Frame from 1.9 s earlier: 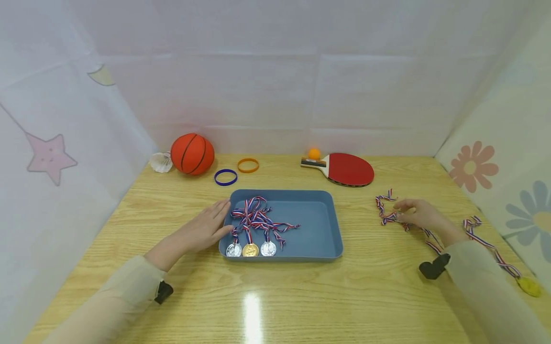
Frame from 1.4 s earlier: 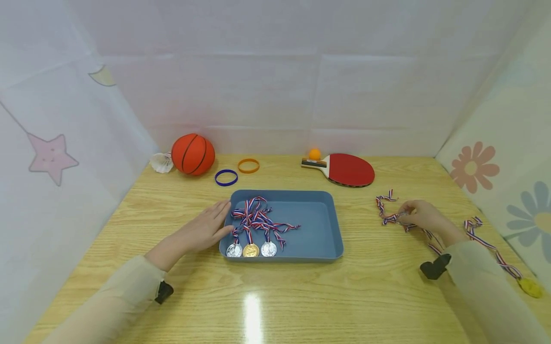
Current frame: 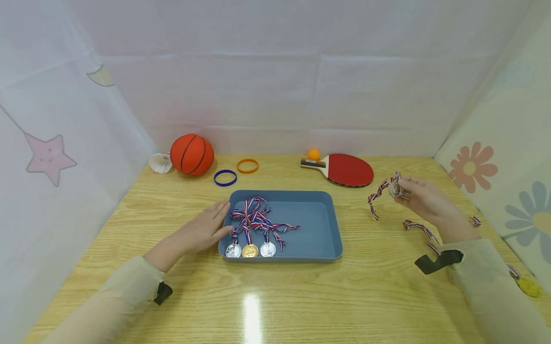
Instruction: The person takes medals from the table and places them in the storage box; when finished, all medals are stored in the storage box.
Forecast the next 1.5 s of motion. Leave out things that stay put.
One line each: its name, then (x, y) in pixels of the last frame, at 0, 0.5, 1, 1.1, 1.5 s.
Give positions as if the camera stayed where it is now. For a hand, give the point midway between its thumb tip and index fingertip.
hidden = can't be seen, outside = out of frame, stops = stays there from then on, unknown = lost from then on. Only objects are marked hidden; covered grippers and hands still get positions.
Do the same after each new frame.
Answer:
silver medal with striped ribbon: (392, 189) (381, 182) (371, 177) (366, 177) (344, 180)
right hand: (391, 184) (382, 171) (368, 160) (364, 161) (338, 165)

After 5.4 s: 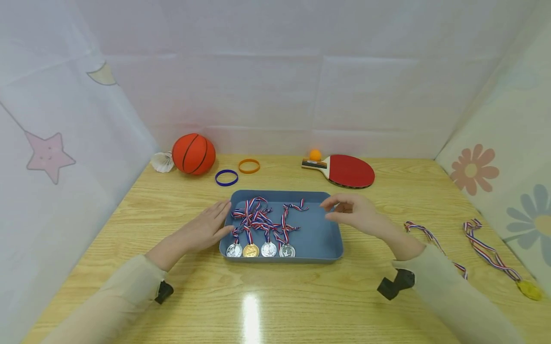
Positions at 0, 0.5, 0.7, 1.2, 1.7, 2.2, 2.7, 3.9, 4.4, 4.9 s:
silver medal with striped ribbon: (459, 269) (459, 269) (459, 269) (459, 269) (459, 269) (463, 270) (467, 272) (465, 253) (445, 236) (433, 223)
right hand: (317, 213) (397, 210) (422, 222) (449, 262) (453, 273) unknown

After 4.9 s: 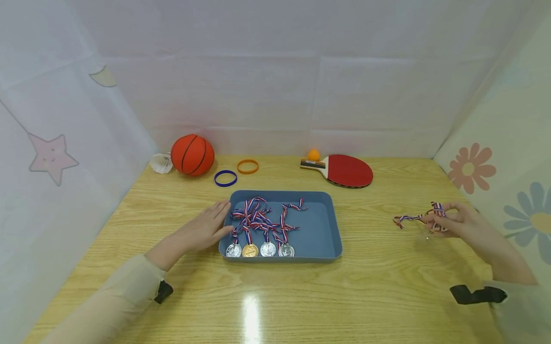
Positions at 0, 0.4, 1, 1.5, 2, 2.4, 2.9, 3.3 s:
silver medal with striped ribbon: (430, 222) (414, 215) (393, 207) (393, 197) (385, 181) (386, 172) (379, 174) hidden
right hand: (429, 216) (416, 202) (395, 195) (390, 180) (393, 165) (384, 159) (378, 157) unknown

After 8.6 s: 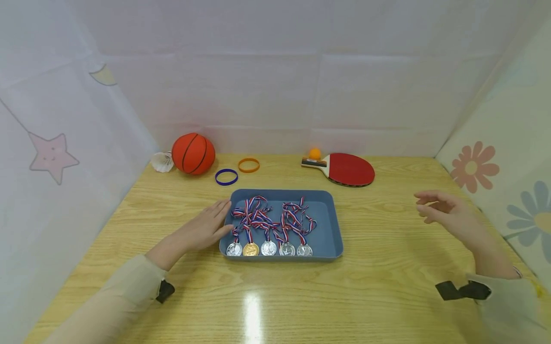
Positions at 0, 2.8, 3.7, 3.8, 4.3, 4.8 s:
gold medal with striped ribbon: (517, 273) (505, 267) (497, 216) (487, 208) (441, 182) (391, 180)
right hand: (409, 202) (500, 259) (496, 204) (488, 193) (441, 167) (389, 168)

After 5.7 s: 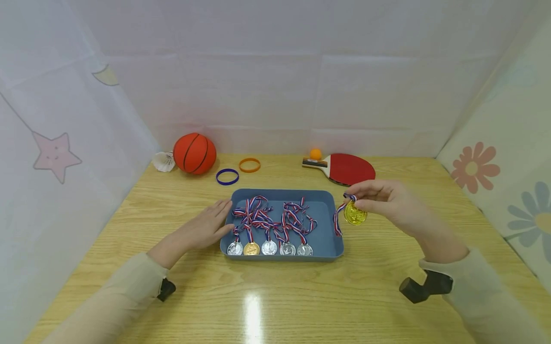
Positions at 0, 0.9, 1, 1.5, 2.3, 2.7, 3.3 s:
gold medal with striped ribbon: (351, 211) (333, 213) (331, 207) (328, 215) (325, 234) (324, 242) hidden
right hand: (343, 200) (325, 200) (325, 194) (323, 205) (318, 231) (317, 240) unknown

